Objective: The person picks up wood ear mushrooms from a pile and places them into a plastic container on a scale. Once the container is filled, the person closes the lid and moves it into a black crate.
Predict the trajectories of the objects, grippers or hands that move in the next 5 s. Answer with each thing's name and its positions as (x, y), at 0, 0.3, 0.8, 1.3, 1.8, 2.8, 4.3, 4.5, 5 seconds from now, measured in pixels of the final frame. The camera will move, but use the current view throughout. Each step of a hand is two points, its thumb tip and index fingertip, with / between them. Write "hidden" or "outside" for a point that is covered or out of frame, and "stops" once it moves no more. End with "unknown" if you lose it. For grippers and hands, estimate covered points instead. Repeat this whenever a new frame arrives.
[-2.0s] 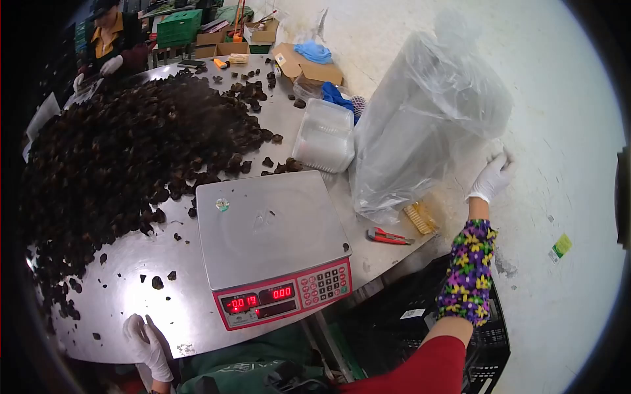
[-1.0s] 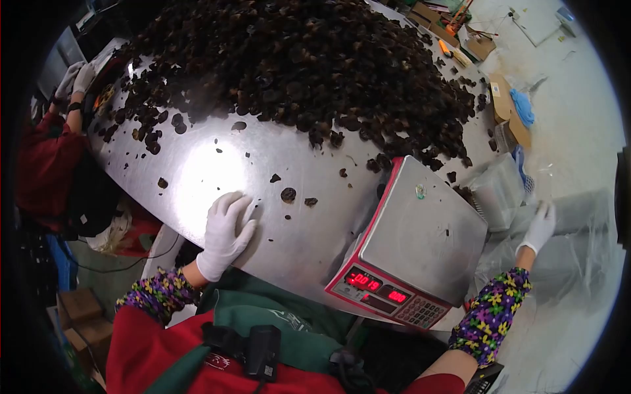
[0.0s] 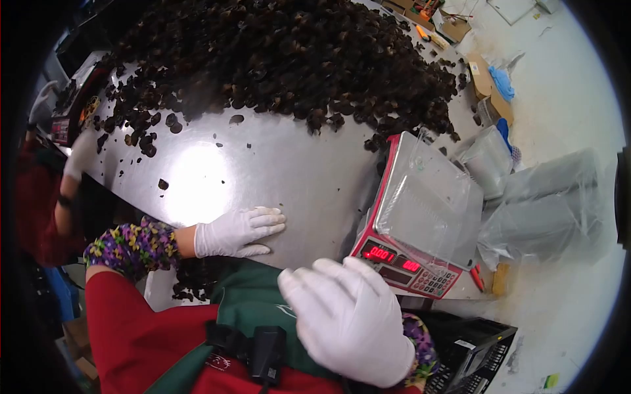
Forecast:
left hand: (268, 254)/(283, 226) (296, 204)/(309, 177) (352, 195)/(348, 188) (321, 206)/(328, 186) (309, 229)/(325, 211) (285, 195)/(288, 156) (234, 140)/(229, 124) (246, 181)/(249, 156) (251, 138)/(242, 116)
right hand: (304, 307)/(290, 279) (310, 366)/(285, 324) (299, 275)/(288, 263) (296, 244)/(292, 224) (308, 235)/(335, 205) (288, 218)/(312, 189) (299, 219)/(299, 201) stops

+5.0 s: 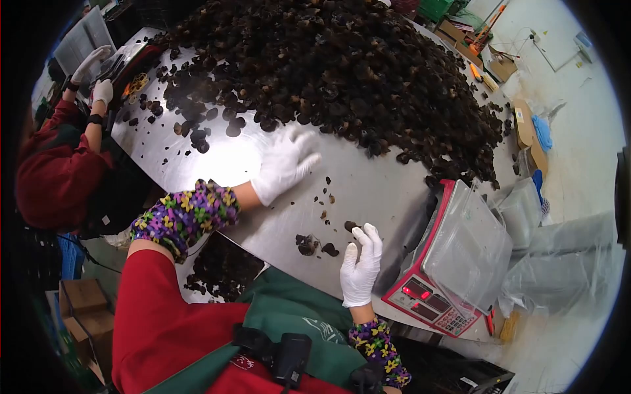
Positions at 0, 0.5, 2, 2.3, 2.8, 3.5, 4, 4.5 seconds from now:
left hand: (316, 158)/(310, 134) (307, 150)/(300, 129) (261, 205)/(264, 173) (223, 202)/(231, 168) (349, 95)/(338, 75) (320, 243)/(339, 228) (279, 176)/(283, 165) (336, 129)/(337, 124)
right hand: (353, 244)/(356, 230) (352, 244)/(355, 230) (263, 237)/(281, 206) (211, 287)/(203, 262) (316, 247)/(335, 218) (339, 253)/(341, 237) (337, 270)/(340, 255) (338, 269)/(340, 255)

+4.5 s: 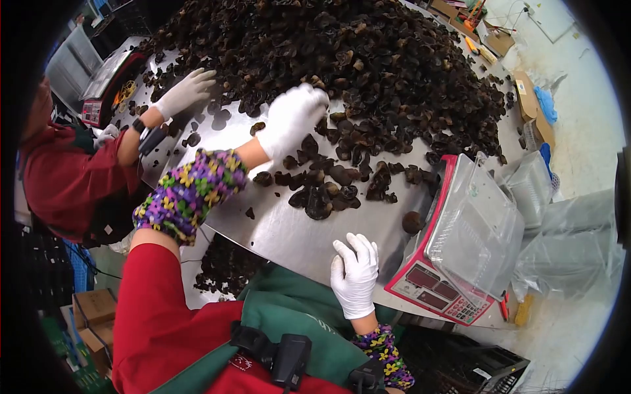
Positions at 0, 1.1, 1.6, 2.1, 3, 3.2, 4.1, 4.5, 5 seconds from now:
handful of wood ear mushrooms: hidden hidden (340, 212) (340, 212) (340, 212) (340, 212) (340, 212) (335, 203) (328, 228)
left hand: (321, 109)/(323, 104) (300, 218)/(309, 200) (318, 150)/(316, 143) (211, 249)/(208, 238) (288, 201)/(295, 182) (291, 207)/(298, 186) (235, 251)/(239, 237) (285, 207)/(262, 163) (262, 220)/(258, 188)
right hand: (336, 259)/(337, 243) (314, 222)/(316, 198) (342, 254)/(347, 236) (339, 255)/(341, 239) (344, 258)/(343, 244) (346, 259)/(346, 244) (333, 241)/(353, 211) (303, 223)/(326, 181) (327, 235)/(331, 225)

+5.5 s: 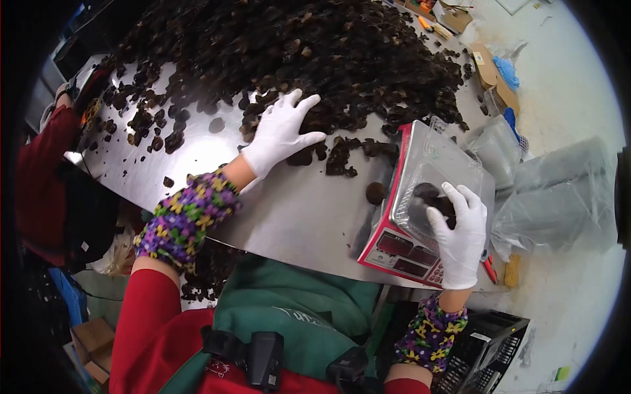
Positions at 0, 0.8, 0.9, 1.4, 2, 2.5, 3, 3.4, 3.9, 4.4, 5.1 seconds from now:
handful of wood ear mushrooms: hidden (320, 147) (320, 147) (335, 163) (363, 171) (449, 224) (435, 212) (435, 212) (435, 212) (435, 212) hidden
handful of wood ear mushrooms: hidden hidden hidden hidden hidden hidden hidden (260, 160) (279, 152) (384, 186) (455, 217)
left hand: (319, 136)/(315, 96) (290, 111)/(290, 117) (291, 127)/(290, 132) (335, 174)/(338, 158) (350, 175)/(364, 158) (455, 232)/(473, 223) (429, 153)/(428, 152) (280, 230)/(260, 187) (300, 168)/(293, 133) (392, 194)/(406, 174) (416, 205)/(424, 177)
right hand: (432, 212)/(449, 187) (363, 273)/(365, 260) (360, 275)/(363, 262) (345, 277)/(347, 265) (342, 277)/(344, 267) (373, 294)/(379, 283) (362, 288)/(369, 278) (313, 270)/(311, 262) (307, 255)/(306, 245) (354, 291)/(357, 284) (458, 298)/(463, 292)

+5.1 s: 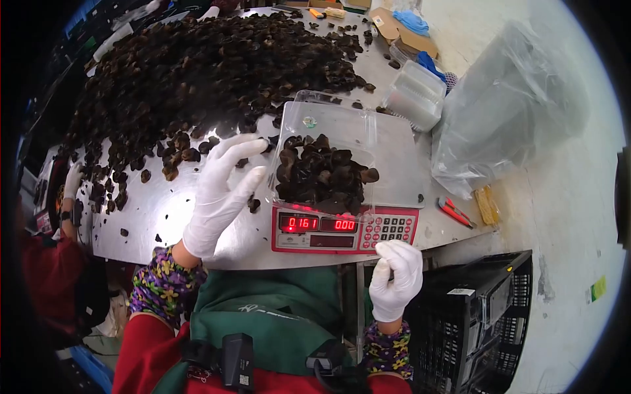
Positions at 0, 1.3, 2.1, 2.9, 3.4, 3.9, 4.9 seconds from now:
left hand: (265, 175)/(263, 146) (255, 199)/(254, 190) (320, 206)/(331, 158) (319, 217)/(313, 153) (275, 182)/(261, 138) (267, 167)/(267, 149) (255, 169)/(259, 167)
right hand: (380, 256)/(380, 248) (392, 208)/(395, 190) (389, 215)/(389, 199) (377, 187)/(379, 166) (367, 183)/(373, 163) (417, 137)/(392, 140) (353, 200)/(355, 202)

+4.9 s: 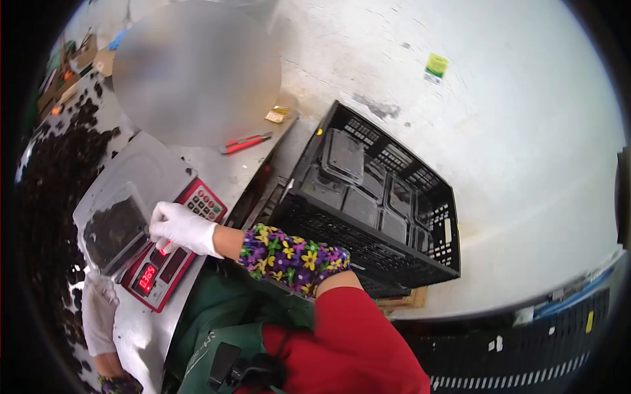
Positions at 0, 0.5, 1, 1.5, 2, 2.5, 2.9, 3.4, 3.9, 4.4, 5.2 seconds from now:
clear plastic clamshell container: (116, 230) (134, 198) (389, 168) hidden hidden hidden hidden hidden hidden hidden hidden
clear plastic clamshell container: (146, 100) (146, 100) (146, 100) (146, 100) (142, 101) (92, 163) (108, 222) stops
handful of wood ear mushrooms: hidden hidden hidden (93, 253) (93, 253) (92, 254) (81, 270) (106, 233) (108, 249) stops
left hand: (98, 280)/(98, 275) (138, 274)/(126, 262) (159, 291)/(157, 279) (136, 351)/(127, 347) (79, 303)/(70, 295) (87, 261)/(85, 258) (83, 272)/(74, 265) (117, 249)/(108, 233) (112, 342)/(108, 341) (88, 287)/(83, 280) (112, 268)/(98, 246)
right hand: (150, 229)/(154, 227) (200, 205)/(200, 175) (406, 160)/(405, 158) (153, 106)/(142, 98) (151, 104)/(155, 98) (115, 195)/(110, 191) (144, 250)/(129, 247) (149, 257)/(135, 249) (137, 314)/(127, 316) (148, 336)/(137, 338) (143, 285)/(137, 278)

